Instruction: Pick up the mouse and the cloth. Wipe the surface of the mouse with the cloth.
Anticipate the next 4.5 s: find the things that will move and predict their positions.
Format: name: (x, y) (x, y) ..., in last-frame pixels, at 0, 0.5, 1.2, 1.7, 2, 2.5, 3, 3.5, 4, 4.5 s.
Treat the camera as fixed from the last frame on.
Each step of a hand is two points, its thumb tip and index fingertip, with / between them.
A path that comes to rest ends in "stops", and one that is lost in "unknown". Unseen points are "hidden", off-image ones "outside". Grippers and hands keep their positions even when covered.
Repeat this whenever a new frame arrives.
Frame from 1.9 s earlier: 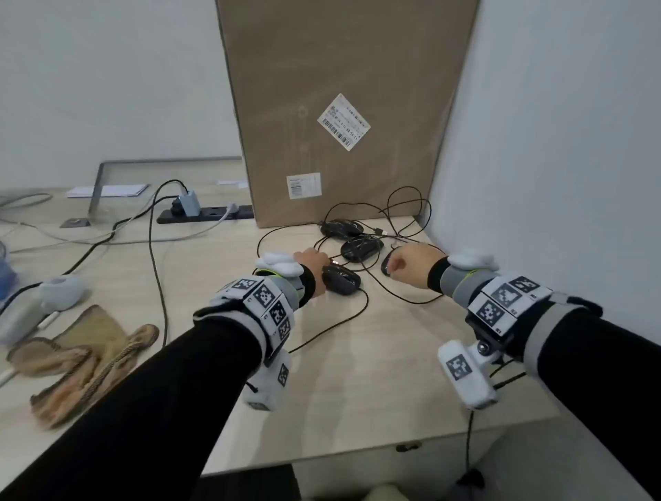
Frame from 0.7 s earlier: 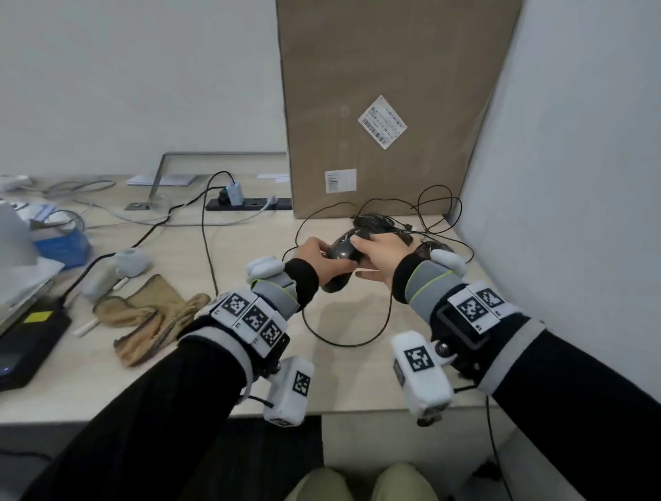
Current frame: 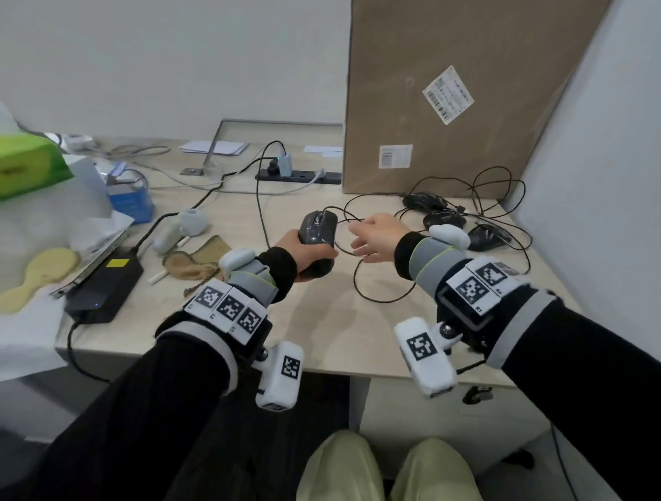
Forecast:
black wired mouse: (317, 242) (248, 224) (273, 195) (371, 236) (393, 240) (402, 250) (409, 263) (421, 262) (425, 250) (422, 247)
tan cloth: (198, 262) (224, 284) (315, 231) (408, 238) (404, 278) (408, 284) (415, 288) (424, 290) (446, 261) (444, 265)
left hand: (337, 250)/(320, 243) (267, 235)/(254, 227) (294, 204)/(280, 197) (375, 220)/(384, 233) (377, 233)/(394, 235) (390, 239)/(405, 241) (397, 251)/(407, 249) (410, 252)/(422, 251) (412, 243)/(425, 243) (411, 237)/(424, 233)
right hand: (348, 227)/(350, 234) (243, 292)/(237, 294) (316, 210)/(320, 187) (414, 216)/(416, 189) (423, 252)/(407, 227) (435, 266)/(405, 241) (440, 261)/(407, 238) (452, 252)/(419, 227) (476, 234)/(453, 211) (464, 231)/(441, 216)

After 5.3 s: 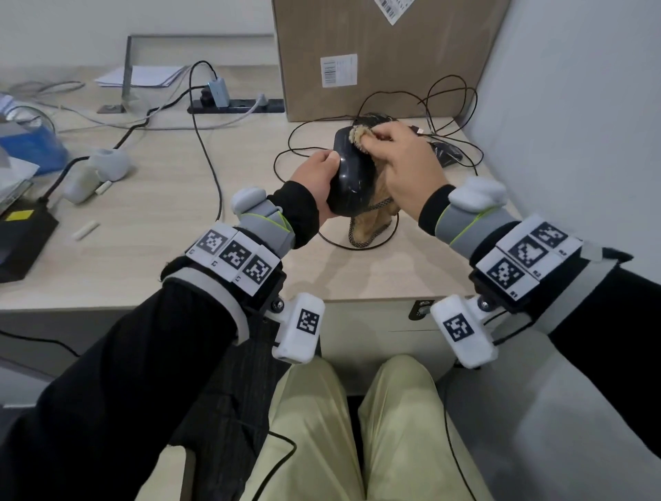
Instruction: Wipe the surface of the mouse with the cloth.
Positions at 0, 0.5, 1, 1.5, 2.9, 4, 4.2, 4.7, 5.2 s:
black wired mouse: (352, 171) (355, 169) (360, 169) (361, 163) (360, 182) (341, 173) (351, 171) (343, 172) (333, 167)
tan cloth: (374, 198) (378, 194) (385, 194) (388, 187) (388, 201) (378, 191) (380, 188) (367, 201) (359, 204)
left hand: (338, 158)/(352, 156) (342, 155)/(354, 152) (346, 155)/(355, 152) (347, 149)/(355, 145) (347, 168)/(359, 165) (327, 161)/(341, 157) (338, 160)/(351, 159) (326, 158)/(346, 160) (320, 156)/(349, 160)
right hand: (370, 142)/(359, 142) (376, 136)/(366, 133) (380, 132)/(372, 138) (385, 123)/(380, 128) (380, 158)/(368, 153) (405, 163)/(376, 142) (396, 148)/(370, 124) (386, 177)/(355, 147) (373, 192)/(341, 160)

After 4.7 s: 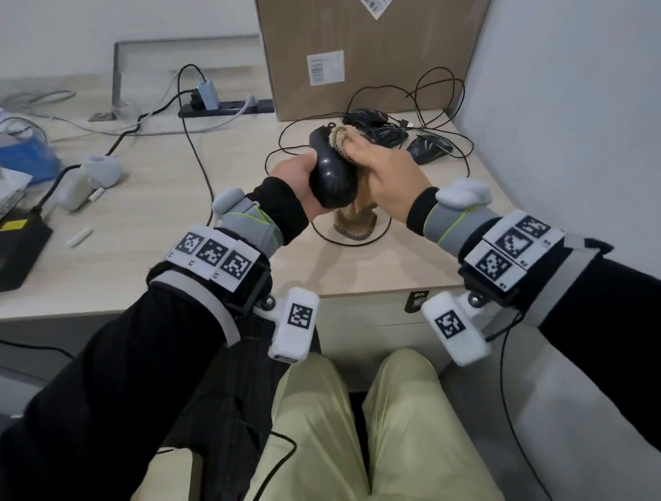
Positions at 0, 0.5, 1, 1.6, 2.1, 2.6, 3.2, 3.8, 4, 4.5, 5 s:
black wired mouse: (332, 168) (321, 164) (329, 170) (339, 173) (343, 186) (360, 194) (343, 169) (338, 174) (359, 194) (347, 174) (342, 176)
tan cloth: (356, 196) (348, 199) (354, 202) (359, 207) (364, 212) (385, 215) (368, 208) (362, 207) (382, 210) (362, 205) (356, 201)
left hand: (314, 155)/(335, 157) (308, 154)/(337, 157) (317, 157)/(344, 160) (322, 156)/(343, 164) (336, 162)/(363, 164) (352, 173)/(370, 180) (346, 150)/(355, 167) (336, 170)/(350, 173) (354, 182)/(364, 187) (336, 158)/(362, 169) (329, 161)/(360, 172)
right hand: (373, 172)/(342, 143) (361, 187)/(329, 156) (366, 183)/(330, 157) (373, 170)/(349, 142) (373, 181)/(341, 155) (397, 166)/(367, 140) (393, 204)/(360, 172) (381, 198)/(345, 170) (402, 178)/(368, 142) (390, 220)/(357, 199) (377, 225)/(344, 200)

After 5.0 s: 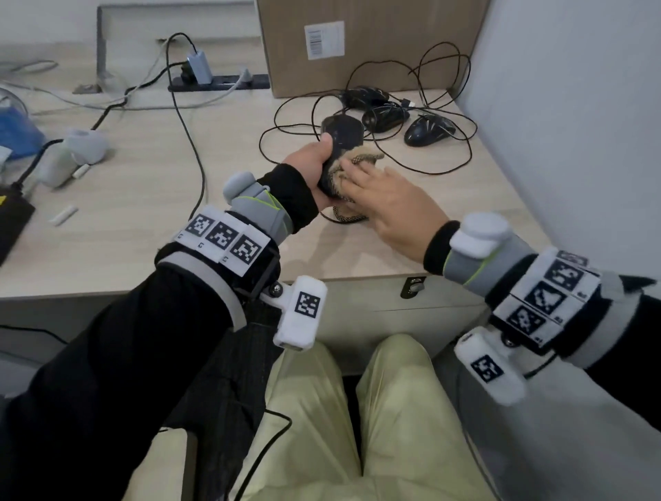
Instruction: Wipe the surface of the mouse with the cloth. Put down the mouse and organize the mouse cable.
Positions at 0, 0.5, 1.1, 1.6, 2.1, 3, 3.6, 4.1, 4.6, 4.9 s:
black wired mouse: (339, 154) (351, 153) (361, 155) (364, 173) (378, 173) (366, 148) (269, 145) hidden hidden hidden
tan cloth: (352, 181) (361, 177) (368, 176) (381, 188) (397, 187) (400, 162) (459, 182) (452, 195) (411, 195) (398, 205)
left hand: (325, 137)/(358, 150) (323, 134)/(368, 144) (328, 137)/(370, 149) (360, 140)/(379, 150) (372, 144)/(392, 158) (385, 168)/(361, 100) (284, 122)/(252, 125) unknown
right hand: (374, 206)/(340, 179) (392, 209)/(350, 173) (386, 216)/(341, 179) (397, 179)/(357, 150) (426, 166)/(394, 131) (404, 116)/(385, 109) (433, 110)/(442, 135) (436, 114)/(438, 142) (381, 115)/(389, 144) (350, 134)/(366, 164)

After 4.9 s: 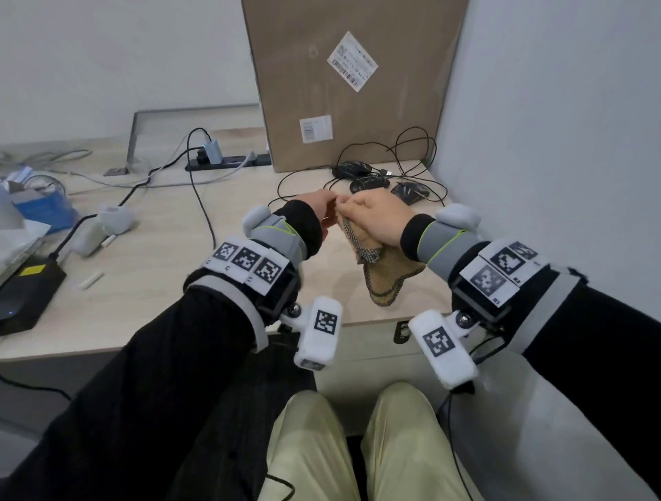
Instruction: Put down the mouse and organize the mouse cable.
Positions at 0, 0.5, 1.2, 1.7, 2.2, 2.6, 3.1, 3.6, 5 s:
tan cloth: (380, 258) (443, 176) (427, 199) (419, 199) (449, 228) (404, 231) (427, 242) (405, 242) (394, 242)
left hand: (331, 198)/(340, 204) (265, 169)/(277, 168) (277, 143)/(299, 144) (343, 122)/(369, 152) (262, 163)/(282, 164) (361, 148)/(384, 166) (277, 164)/(295, 179) (322, 162)/(349, 171) (343, 161)/(360, 186)
right hand: (337, 205)/(352, 227) (403, 123)/(408, 135) (385, 140)/(396, 156) (377, 138)/(385, 155) (410, 175)/(426, 192) (368, 171)/(371, 188) (397, 189)/(406, 206) (372, 189)/(376, 204) (363, 187)/(369, 207)

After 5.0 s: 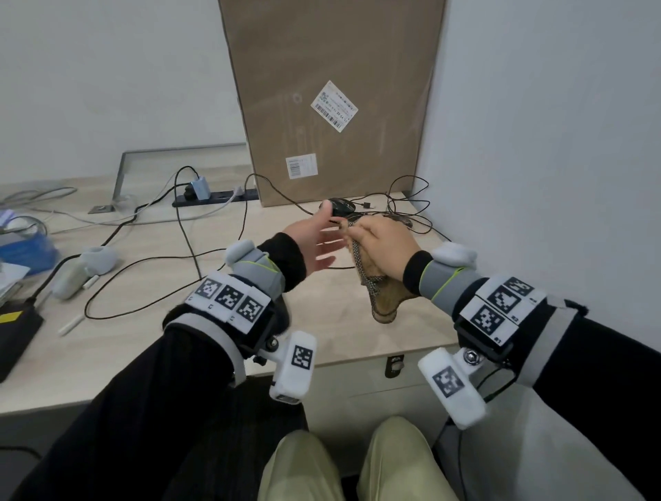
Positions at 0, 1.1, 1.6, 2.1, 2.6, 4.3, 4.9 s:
black wired mouse: (280, 314) (280, 314) (280, 314) (280, 314) (280, 314) (253, 300) (248, 290)
tan cloth: (380, 279) (384, 288) (386, 270) (388, 249) (383, 266) (294, 330) (326, 261)
left hand: (328, 203)/(345, 225) (306, 214)/(328, 225) (301, 208)/(323, 219) (327, 229)/(334, 233) (335, 219)/(341, 229) (237, 289)/(242, 289) (264, 232)/(274, 228)
right hand: (348, 227)/(354, 245) (353, 249)/(366, 264) (365, 248)/(357, 248) (392, 218)/(391, 229) (380, 221)/(362, 236) (268, 297)/(272, 292) (322, 227)/(324, 235)

